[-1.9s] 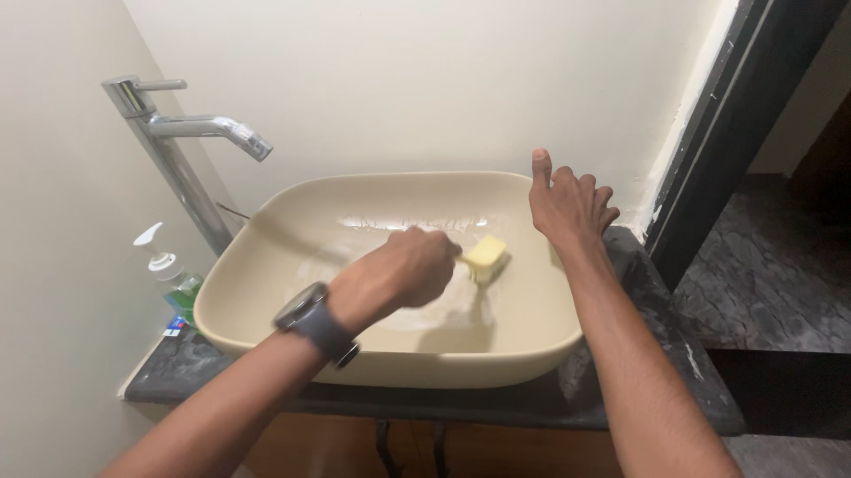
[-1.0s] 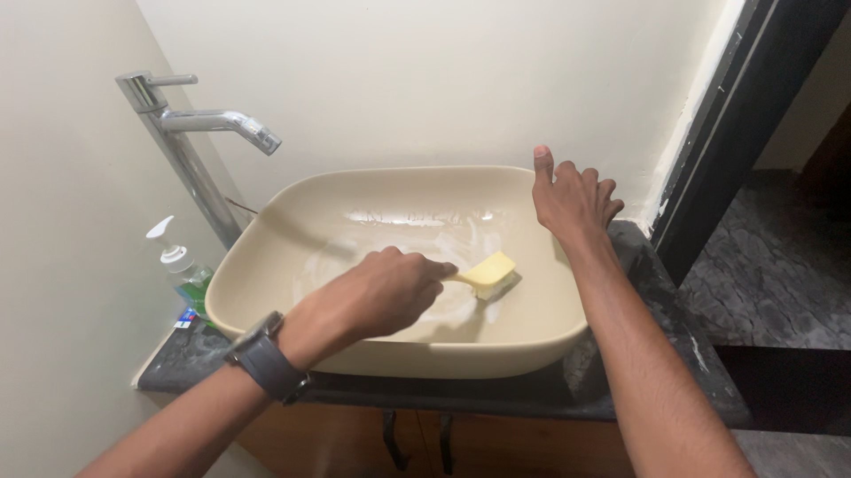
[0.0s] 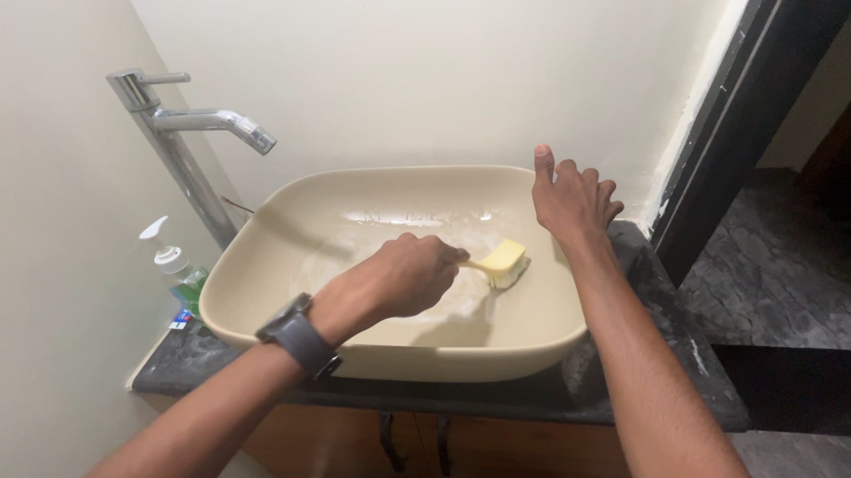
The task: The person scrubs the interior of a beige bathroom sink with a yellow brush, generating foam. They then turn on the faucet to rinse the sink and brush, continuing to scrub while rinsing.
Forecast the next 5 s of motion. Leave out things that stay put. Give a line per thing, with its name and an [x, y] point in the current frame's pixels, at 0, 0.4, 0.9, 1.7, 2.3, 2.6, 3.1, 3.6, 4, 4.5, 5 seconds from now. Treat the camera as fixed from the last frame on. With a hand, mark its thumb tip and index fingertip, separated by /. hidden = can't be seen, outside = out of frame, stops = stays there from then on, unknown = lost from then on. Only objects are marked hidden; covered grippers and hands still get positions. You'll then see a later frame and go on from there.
yellow scrub brush: [489, 266] [485, 272] [476, 241] [379, 234] [483, 287] [466, 273] [451, 290] [437, 307] [425, 294] [273, 294] [390, 295]
left hand: [444, 262]/[463, 254] [443, 271]/[464, 272] [434, 238]/[453, 238] [345, 238]/[361, 230] [426, 276]/[446, 273] [414, 268]/[429, 266] [395, 280]/[419, 272] [385, 285]/[402, 280] [375, 280]/[390, 274] [214, 262]/[228, 262] [337, 270]/[348, 269]

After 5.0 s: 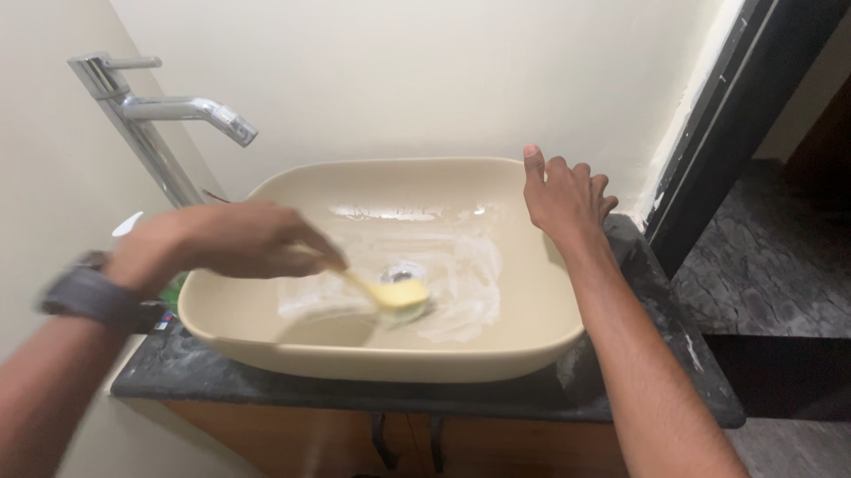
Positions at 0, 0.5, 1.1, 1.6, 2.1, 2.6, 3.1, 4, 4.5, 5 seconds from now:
yellow scrub brush: [380, 293] [408, 268] [398, 268] [426, 268] [385, 279] [370, 284] [331, 265] [433, 233] [428, 226] [463, 219]
left hand: [325, 268]/[336, 266] [357, 259]/[374, 249] [354, 269]/[378, 261] [381, 270]/[404, 256] [345, 274]/[356, 263] [316, 278]/[333, 265] [288, 249]/[304, 243] [392, 247]/[408, 237] [394, 241]/[410, 237] [429, 230]/[445, 230]

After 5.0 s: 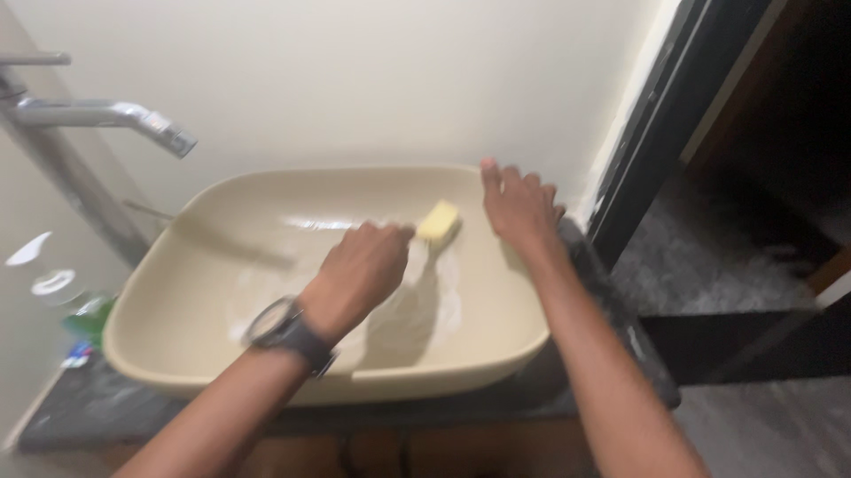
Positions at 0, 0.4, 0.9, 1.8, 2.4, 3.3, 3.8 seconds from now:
yellow scrub brush: [428, 230] [262, 237] [334, 240] [249, 273] [282, 246] [273, 300] [257, 254]
left hand: [396, 242]/[410, 241] [215, 248]/[239, 238] [295, 250]/[305, 251] [216, 254]/[233, 238] [245, 253]/[267, 240] [218, 307]/[238, 301] [219, 260]/[239, 250]

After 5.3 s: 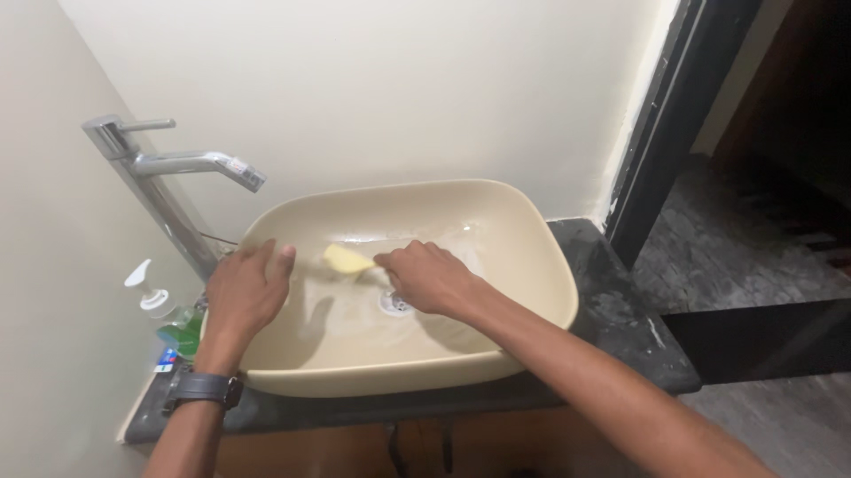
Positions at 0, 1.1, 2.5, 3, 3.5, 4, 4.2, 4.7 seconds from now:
yellow scrub brush: [362, 263] [327, 314] [330, 263] [324, 253] [324, 243] [351, 239] [366, 253] [377, 251]
left hand: [291, 248]/[274, 239] [222, 216]/[247, 240] [218, 217]/[244, 237] [227, 216]/[249, 238] [242, 219]/[250, 258] [265, 229]/[258, 241] [274, 236]/[254, 244] [275, 235]/[263, 243]
right hand: [403, 270]/[382, 261] [382, 302]/[355, 299] [373, 266]/[353, 259] [369, 253]/[347, 247] [363, 245]/[340, 240] [389, 234]/[370, 233] [398, 244]/[381, 244] [422, 240]/[400, 239]

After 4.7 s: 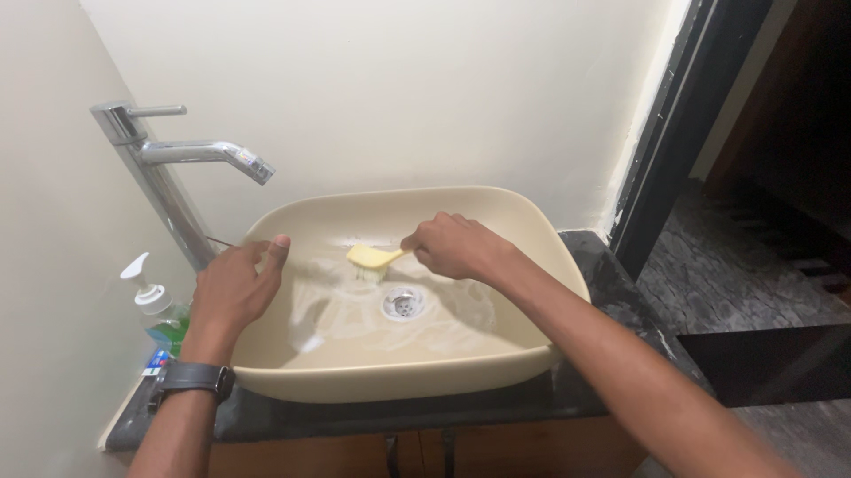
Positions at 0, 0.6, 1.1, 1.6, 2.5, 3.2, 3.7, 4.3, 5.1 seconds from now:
yellow scrub brush: [386, 258] [368, 265] [368, 289] [408, 273] [343, 251] [338, 277] [331, 279] [321, 272] [303, 274]
left hand: [282, 239]/[268, 248] [279, 242]/[267, 252] [277, 240]/[265, 251] [273, 236]/[265, 250] [169, 146]/[149, 116] [166, 123]/[170, 111] stops
right hand: [431, 247]/[408, 246] [402, 272]/[382, 266] [418, 287]/[396, 281] [455, 275]/[431, 268] [386, 256]/[378, 252] [379, 279]/[367, 275] [372, 281]/[360, 278] [360, 273]/[351, 273] [345, 277]/[336, 273]

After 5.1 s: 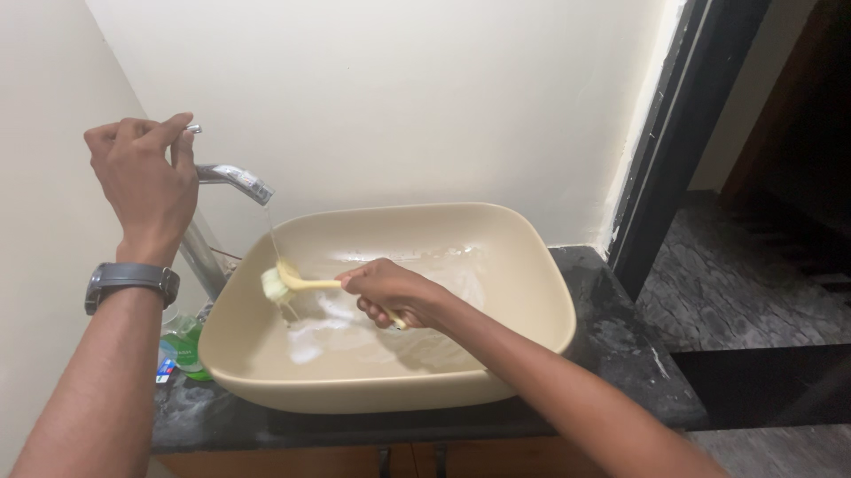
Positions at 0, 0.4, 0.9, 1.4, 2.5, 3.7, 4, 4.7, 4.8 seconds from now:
yellow scrub brush: [310, 284] [312, 289] [309, 301] [358, 310] [351, 278] [352, 276] [338, 265] [343, 298] [351, 291]
left hand: [185, 142]/[192, 132] [188, 142]/[195, 132] [182, 150]/[193, 142] [178, 167]/[189, 145] [190, 157]/[198, 147] [186, 158]/[196, 143] [188, 161]/[197, 146] [186, 155]/[198, 138] [187, 150]/[200, 135]
right hand: [349, 287]/[342, 284] [351, 297]/[343, 291] [354, 302]/[344, 296] [412, 293]/[387, 289] [385, 283]/[365, 282] [374, 311]/[366, 307] [370, 291]/[361, 293] [393, 292]/[371, 291] [393, 286]/[371, 283]

